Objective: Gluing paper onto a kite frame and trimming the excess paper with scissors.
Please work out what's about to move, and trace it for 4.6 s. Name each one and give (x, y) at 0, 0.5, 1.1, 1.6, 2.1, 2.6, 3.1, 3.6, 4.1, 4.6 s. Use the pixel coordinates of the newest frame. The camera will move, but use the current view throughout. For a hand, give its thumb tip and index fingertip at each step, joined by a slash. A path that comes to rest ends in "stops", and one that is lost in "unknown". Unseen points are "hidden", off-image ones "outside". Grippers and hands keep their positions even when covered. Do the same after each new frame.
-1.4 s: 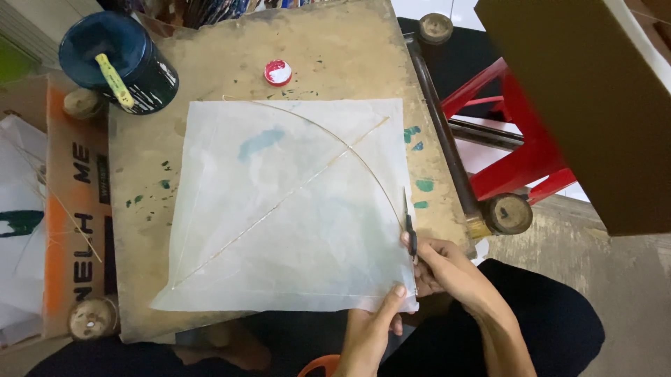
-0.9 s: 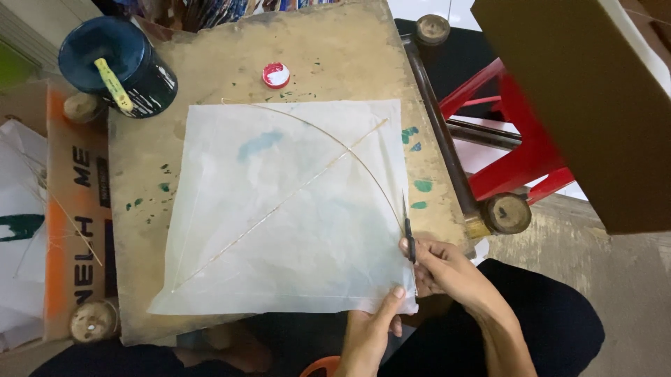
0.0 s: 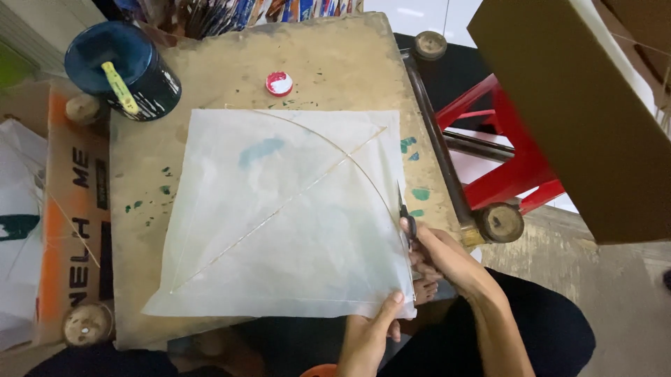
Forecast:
black-handled scissors: (405, 216) (403, 219) (401, 213) (403, 211) (406, 213) (403, 212) (408, 212) (405, 196) (403, 200) (405, 191)
left hand: (399, 292)/(404, 306) (380, 287)/(411, 317) (386, 194)/(390, 169) (379, 194)/(389, 186) (372, 192)/(384, 193) (375, 192)/(385, 193) stops
right hand: (401, 220)/(413, 255) (396, 230)/(415, 252) (402, 229)/(406, 252) (407, 223)/(408, 249) (410, 230)/(413, 252) (404, 227)/(411, 249) (414, 222)/(412, 248) (403, 200)/(404, 227) (404, 214)/(402, 232) (401, 193)/(402, 221)

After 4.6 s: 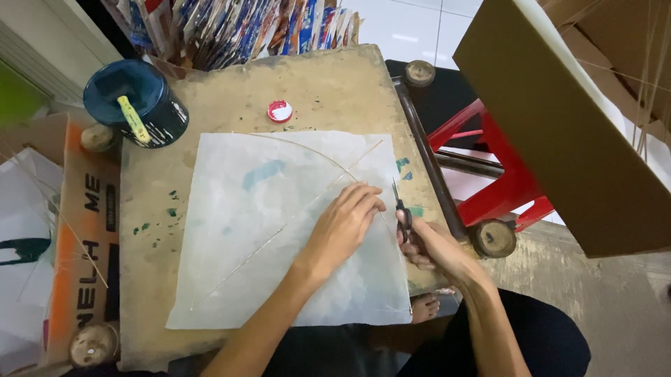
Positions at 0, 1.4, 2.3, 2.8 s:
left hand: (374, 210)/(383, 211) (370, 207)/(377, 209) (375, 232)/(387, 213) (364, 183)/(381, 163)

